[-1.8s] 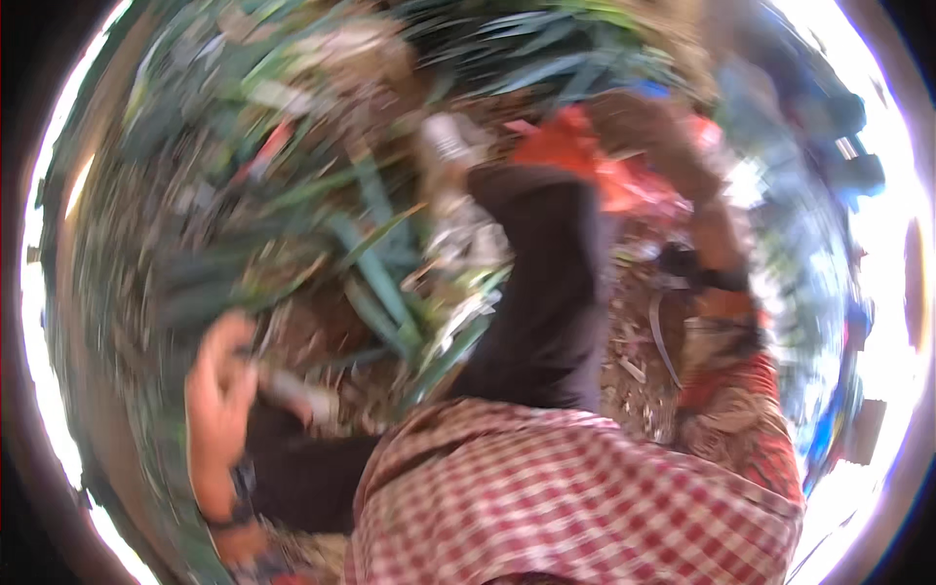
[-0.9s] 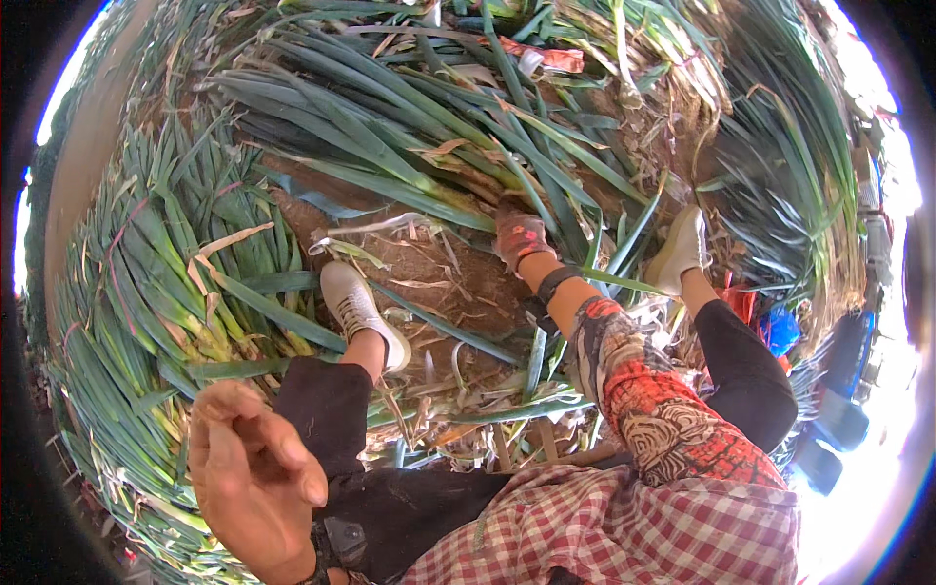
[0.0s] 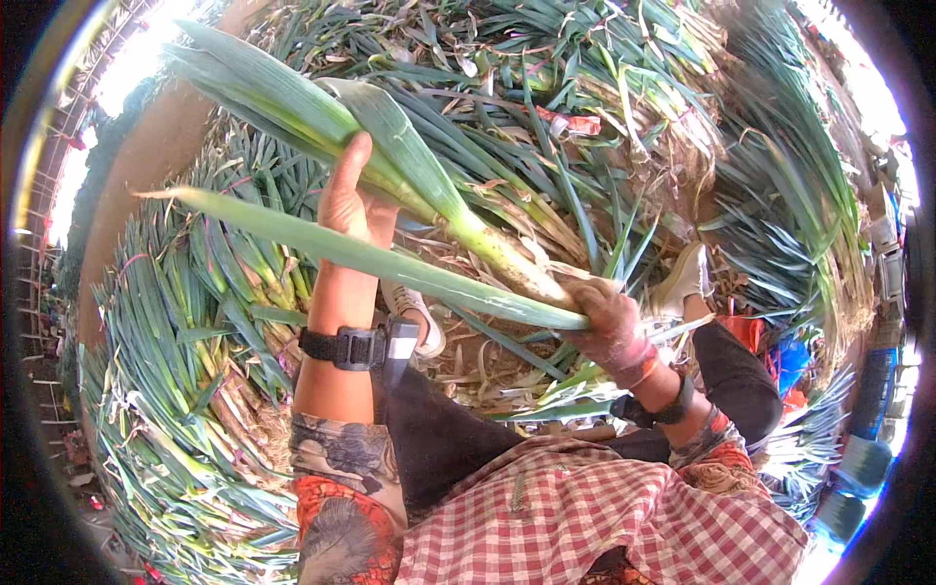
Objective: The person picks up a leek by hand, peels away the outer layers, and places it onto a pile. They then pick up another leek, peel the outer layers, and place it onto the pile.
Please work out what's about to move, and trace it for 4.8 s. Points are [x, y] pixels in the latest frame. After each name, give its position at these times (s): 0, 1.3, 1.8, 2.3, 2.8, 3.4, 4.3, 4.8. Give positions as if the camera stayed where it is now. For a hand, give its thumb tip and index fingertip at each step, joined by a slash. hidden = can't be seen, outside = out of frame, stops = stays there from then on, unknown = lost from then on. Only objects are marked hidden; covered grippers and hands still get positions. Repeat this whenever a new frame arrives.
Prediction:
thick leek with white stalk: [439, 212] [409, 153] [419, 136] [456, 46] [422, 129] [428, 128] [500, 96] [374, 136]
left hand: [361, 137]/[372, 125] [366, 118]/[373, 107] [395, 131]/[406, 109] [496, 251]/[498, 242] [436, 152]/[437, 146] [449, 164]/[440, 165] [541, 310]/[544, 298] [398, 111]/[391, 112]
right hand: [562, 321]/[565, 278] [520, 298]/[539, 269] [516, 312]/[525, 292] [556, 300]/[540, 315] [511, 296]/[520, 281] [516, 291]/[534, 276] [574, 261]/[571, 230] [480, 272]/[477, 229]

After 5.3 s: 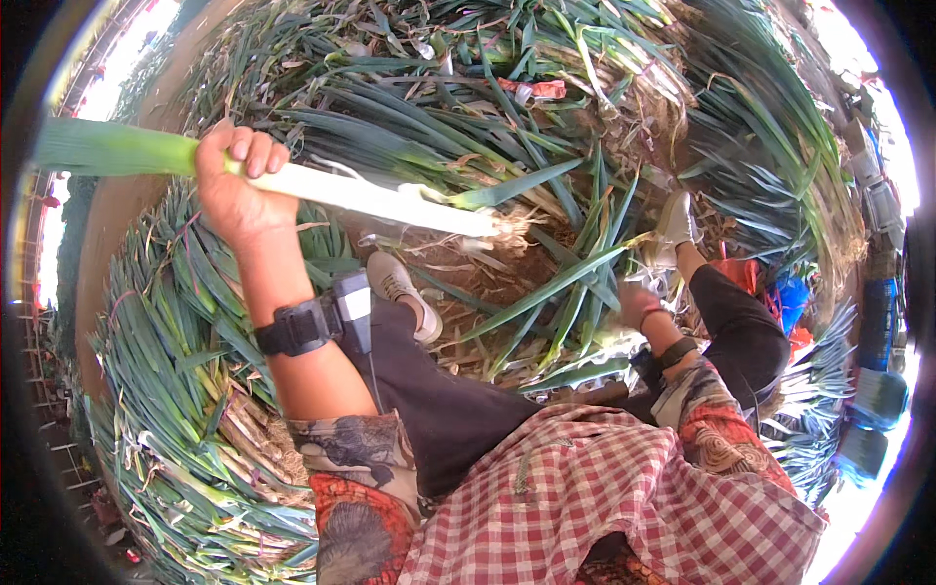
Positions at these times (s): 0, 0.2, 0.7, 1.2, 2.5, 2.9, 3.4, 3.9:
thick leek with white stalk: [278, 175] [306, 171] [303, 188] [329, 189] [285, 225] [308, 191] [300, 205] [330, 209]
left hand: [226, 117]/[228, 143] [257, 114]/[258, 140] [252, 132]/[252, 166] [259, 124]/[261, 144] [202, 178]/[206, 204] [258, 137]/[261, 160] [227, 160]/[232, 189] [215, 172]/[218, 198]
right hand: [608, 300]/[616, 273] [549, 205]/[554, 173] [490, 210]/[512, 222] [488, 242]/[490, 239] [606, 231]/[612, 218] [378, 240]/[380, 191] [639, 185]/[629, 188] [543, 247]/[524, 249]

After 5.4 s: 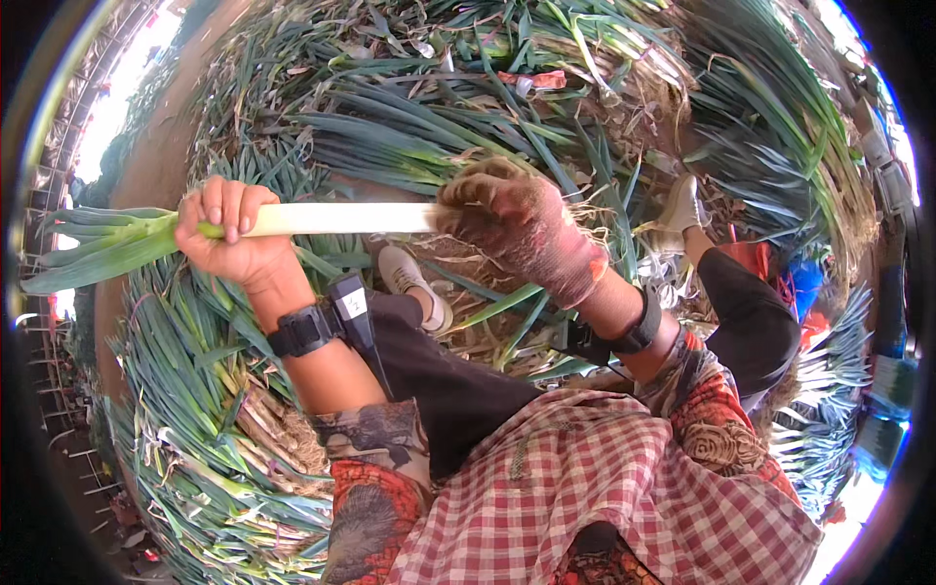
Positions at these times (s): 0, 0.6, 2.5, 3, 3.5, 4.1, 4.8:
thick leek with white stalk: [285, 219] [308, 214] [852, 393] [785, 501] stops
left hand: [189, 206]/[204, 236] [203, 199]/[209, 226] [798, 258]/[782, 238] [689, 250]/[672, 242] [596, 228]/[585, 234] [550, 282]/[517, 266] [634, 299]/[614, 272]
right hand: [461, 205]/[461, 171] [552, 127]/[540, 142] [844, 430]/[843, 431] [758, 435]/[751, 441] [826, 320]/[818, 316] [660, 261]/[667, 283] [628, 288]/[621, 284]

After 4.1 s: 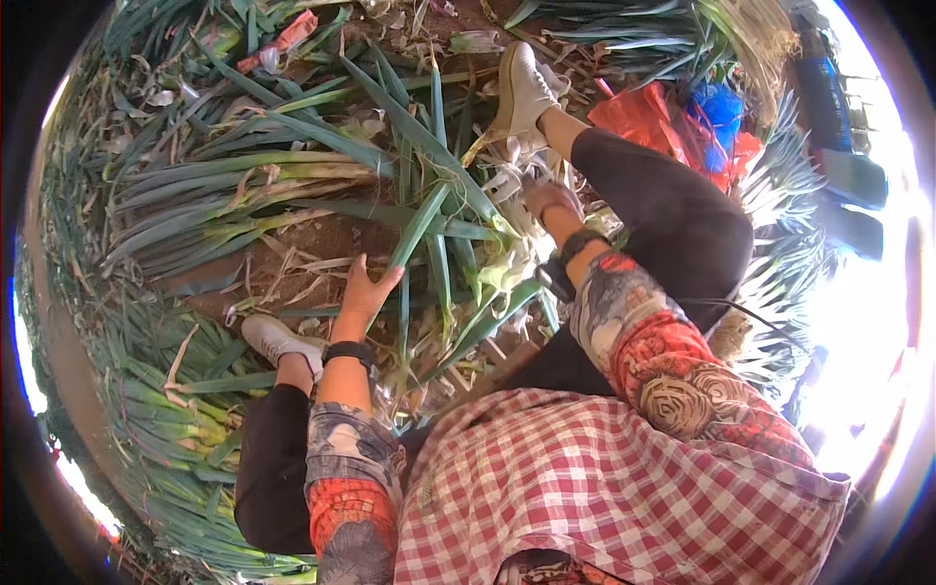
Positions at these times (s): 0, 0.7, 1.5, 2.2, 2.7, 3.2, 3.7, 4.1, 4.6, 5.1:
thin peeled leek: hidden hidden hidden hidden hidden hidden [771, 311] [792, 288] [806, 294] [874, 345]
bunch of loose leek leaves and peels: [453, 227] [485, 210] [528, 327] hidden hidden hidden hidden hidden hidden hidden
left hand: [402, 267]/[365, 258] [507, 238]/[472, 208] [571, 309]/[563, 250] unknown
right hand: [524, 168]/[547, 182] [499, 215]/[489, 213] [616, 249]/[591, 233] [603, 184]/[589, 160] [699, 361]/[697, 358] [738, 299]/[745, 293] [751, 329]/[750, 333] [733, 306]/[733, 299] [699, 401]/[693, 388] [837, 342]/[835, 338]

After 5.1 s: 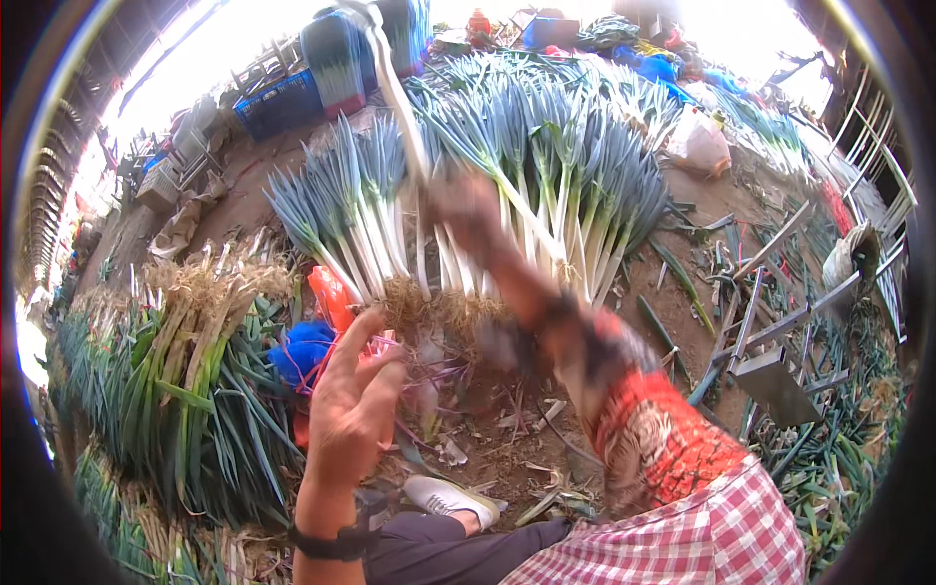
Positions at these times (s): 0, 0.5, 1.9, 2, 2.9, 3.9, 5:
left hand: [385, 378]/[365, 325] [278, 550]/[278, 536] unknown
right hand: [418, 225]/[417, 227] [542, 260]/[551, 239] [429, 478]/[422, 464] [385, 501]/[380, 487] outside unknown

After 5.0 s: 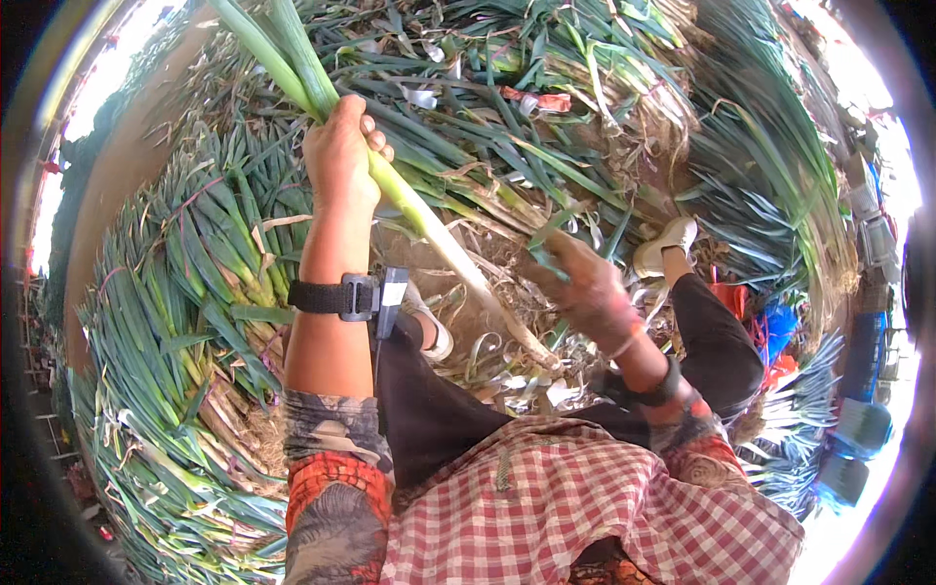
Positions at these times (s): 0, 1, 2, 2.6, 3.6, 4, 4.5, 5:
slightly curved leek with green leaves: [388, 178] [362, 166] [330, 148] [323, 173] [342, 143] [339, 169] [347, 141] [347, 165]
left hand: [365, 94]/[358, 107] [319, 78]/[322, 87] [242, 94]/[280, 84] [167, 151]/[226, 120] [280, 82]/[303, 98] [199, 117]/[238, 96] [261, 76]/[293, 86] [243, 97]/[265, 90]
right hand: [537, 272]/[555, 234] [501, 377]/[503, 369] [456, 169]/[459, 207] [528, 208]/[530, 208] [511, 162]/[502, 173] [646, 251]/[647, 254] [489, 225]/[510, 214] [491, 191]/[490, 224]

